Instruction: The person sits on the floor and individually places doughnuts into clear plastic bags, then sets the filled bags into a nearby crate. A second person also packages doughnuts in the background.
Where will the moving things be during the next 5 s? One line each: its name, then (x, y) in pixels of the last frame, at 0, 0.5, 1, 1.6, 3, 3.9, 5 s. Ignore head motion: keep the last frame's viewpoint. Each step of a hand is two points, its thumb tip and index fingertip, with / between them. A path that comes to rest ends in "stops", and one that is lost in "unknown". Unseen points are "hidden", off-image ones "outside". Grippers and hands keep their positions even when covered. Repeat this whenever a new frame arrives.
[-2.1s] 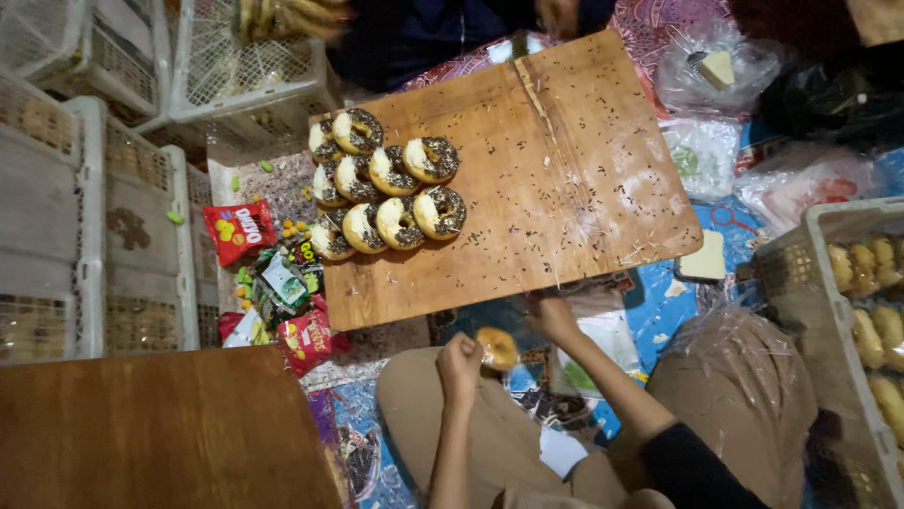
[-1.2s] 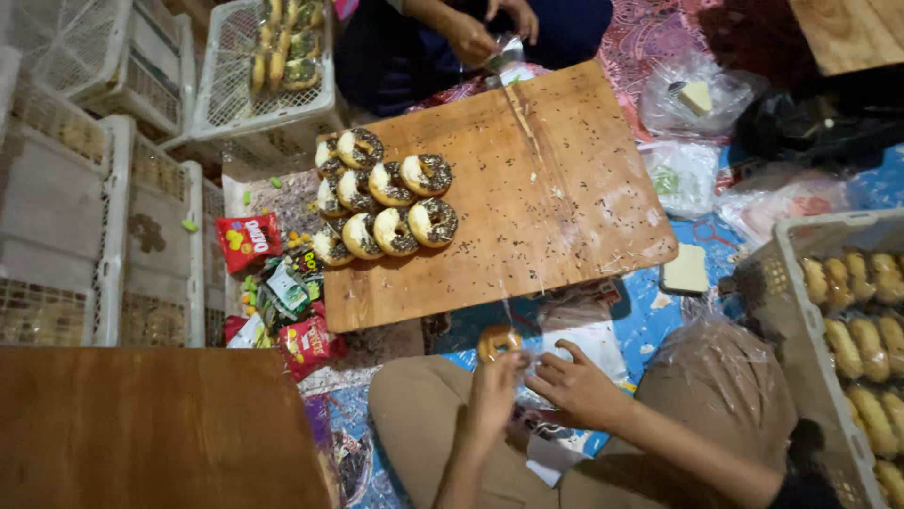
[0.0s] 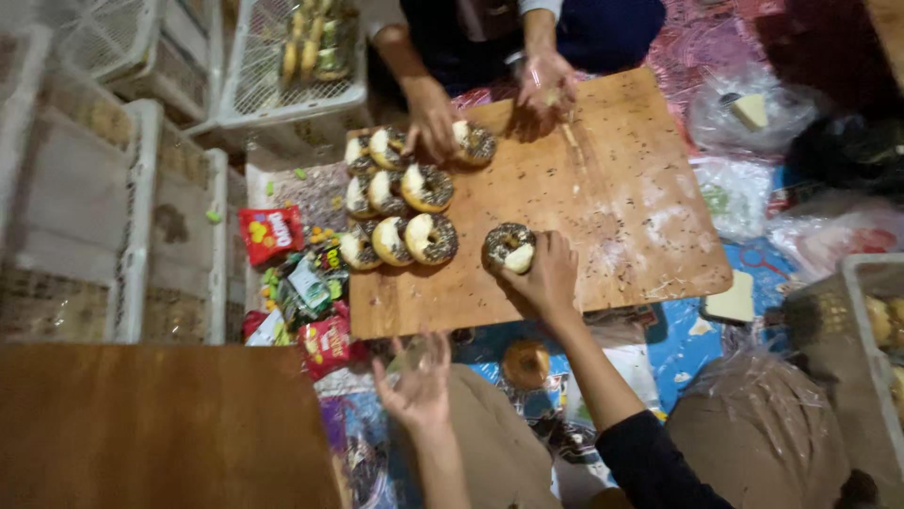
chocolate sprinkle and cheese doughnut: (508, 250) (493, 372) (468, 383) (597, 433) (526, 364) stops
chocolate sprinkle and cheese doughnut: (431, 239) (431, 239) (431, 239) (431, 239) (431, 239) (437, 233) (498, 380)
clear plastic bag with green logo: (410, 361) (468, 358) (465, 377) (589, 422) (525, 364) stops
clear plastic bag with green logo: hidden hidden hidden hidden (605, 398) (353, 377) (463, 374)
left hand: (378, 366)/(396, 340) (438, 371)/(450, 351) (497, 412)/(485, 341) (571, 452)/(567, 443) (505, 363)/(499, 357) (332, 371)/(342, 357) (419, 383)/(431, 340)
right hand: (499, 271)/(534, 242) (509, 409)/(521, 358) (547, 419)/(530, 388) (638, 444)/(620, 425) (604, 369)/(610, 363) (420, 264)/(460, 222) (485, 419)/(501, 368)

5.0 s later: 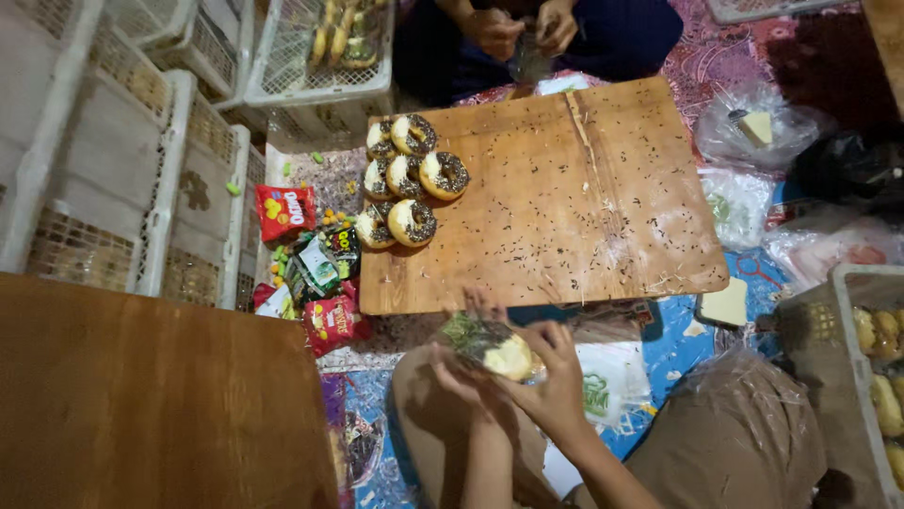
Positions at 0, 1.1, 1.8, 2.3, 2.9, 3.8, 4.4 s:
chocolate sprinkle and cheese doughnut: (506, 353) (624, 416) (599, 417) (600, 425) (494, 398) (532, 358) (532, 358)
chocolate sprinkle and cheese doughnut: (411, 222) (411, 222) (411, 222) (411, 222) (411, 222) (411, 222) (430, 226)
clear plastic bag with green logo: (475, 341) (632, 420) (610, 419) (595, 421) (497, 398) (532, 358) (532, 358)
clear plastic bag with green logo: hidden hidden hidden (628, 395) (628, 395) (615, 367) (369, 353)
left hand: (433, 346)/(447, 309) (600, 422)/(590, 414) (593, 452)/(593, 439) (584, 455)/(588, 443) (462, 398)/(457, 398) (649, 390)/(652, 381) (328, 363)/(351, 338)
right hand: (494, 377)/(514, 330) (645, 417)/(635, 399) (673, 410)/(678, 404) (615, 444)/(611, 430) (520, 406)/(525, 420) (638, 404)/(622, 379) (411, 233)/(453, 187)

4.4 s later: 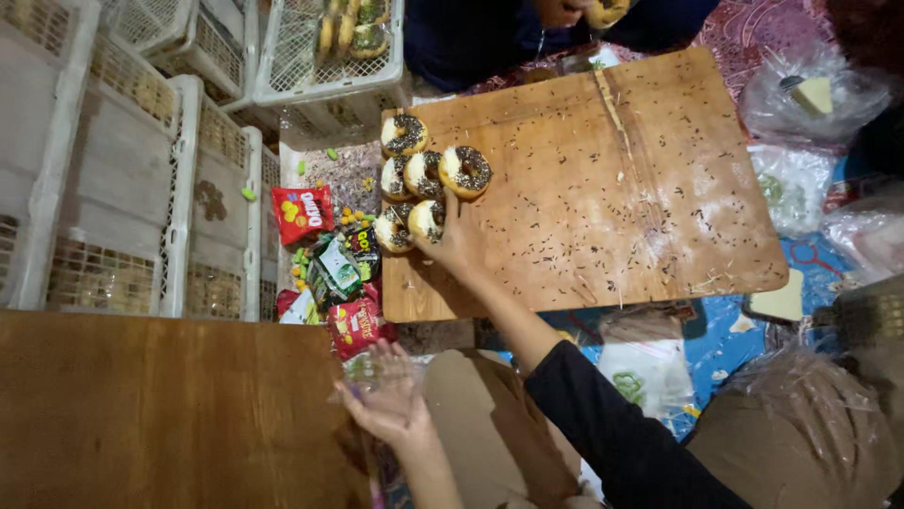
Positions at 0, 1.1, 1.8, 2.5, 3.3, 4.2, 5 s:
chocolate sprinkle and cheese doughnut: (546, 351) (546, 351) (546, 351) (546, 351) (546, 351) (546, 351) (576, 348)
chocolate sprinkle and cheese doughnut: (429, 222) (517, 382) (530, 395) (659, 450) (638, 456) (494, 419) outside
clear plastic bag with green logo: (546, 351) (546, 351) (546, 351) (546, 351) (546, 351) (546, 351) (576, 348)
clear plastic bag with green logo: (376, 375) (455, 363) (529, 393) (652, 444) (633, 451) (493, 420) outside
left hand: (334, 388)/(356, 357) (427, 359)/(447, 323) (546, 411)/(536, 346) (641, 481)/(629, 482) (643, 506)/(634, 504) (470, 433)/(469, 437) (581, 367)/(585, 316)
right hand: (409, 236)/(449, 181) (516, 404)/(531, 351) (595, 416)/(586, 390) (648, 495)/(646, 472) (665, 508)/(650, 488) (530, 415)/(530, 410) outside

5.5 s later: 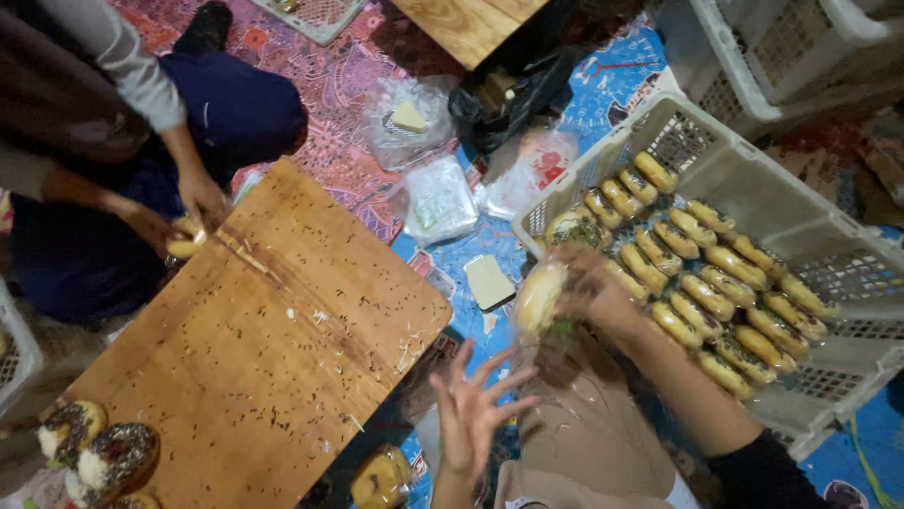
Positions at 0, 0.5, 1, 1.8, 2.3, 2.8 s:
bagged doughnut: hidden hidden (399, 459) (541, 400) (583, 336) (590, 381)
chocolate sprinkle and cheese doughnut: (381, 478) (390, 476) (638, 198) (663, 170) (663, 170) hidden
chocolate sprinkle and cheese doughnut: (542, 300) (620, 203) stops
clear plastic bag with green logo: (381, 478) (390, 476) (638, 198) (663, 170) (663, 170) hidden
clear plastic bag with green logo: (542, 300) (620, 203) stops
left hand: (455, 401)/(459, 370) (402, 469)/(373, 440) (462, 406)/(450, 366) (491, 391)/(524, 384) outside/(385, 497) outside
right hand: (561, 304)/(554, 259) (633, 186)/(646, 173) (637, 213)/(648, 190) (567, 413)/(537, 345) (574, 320)/(578, 298) (436, 461)/(438, 455)

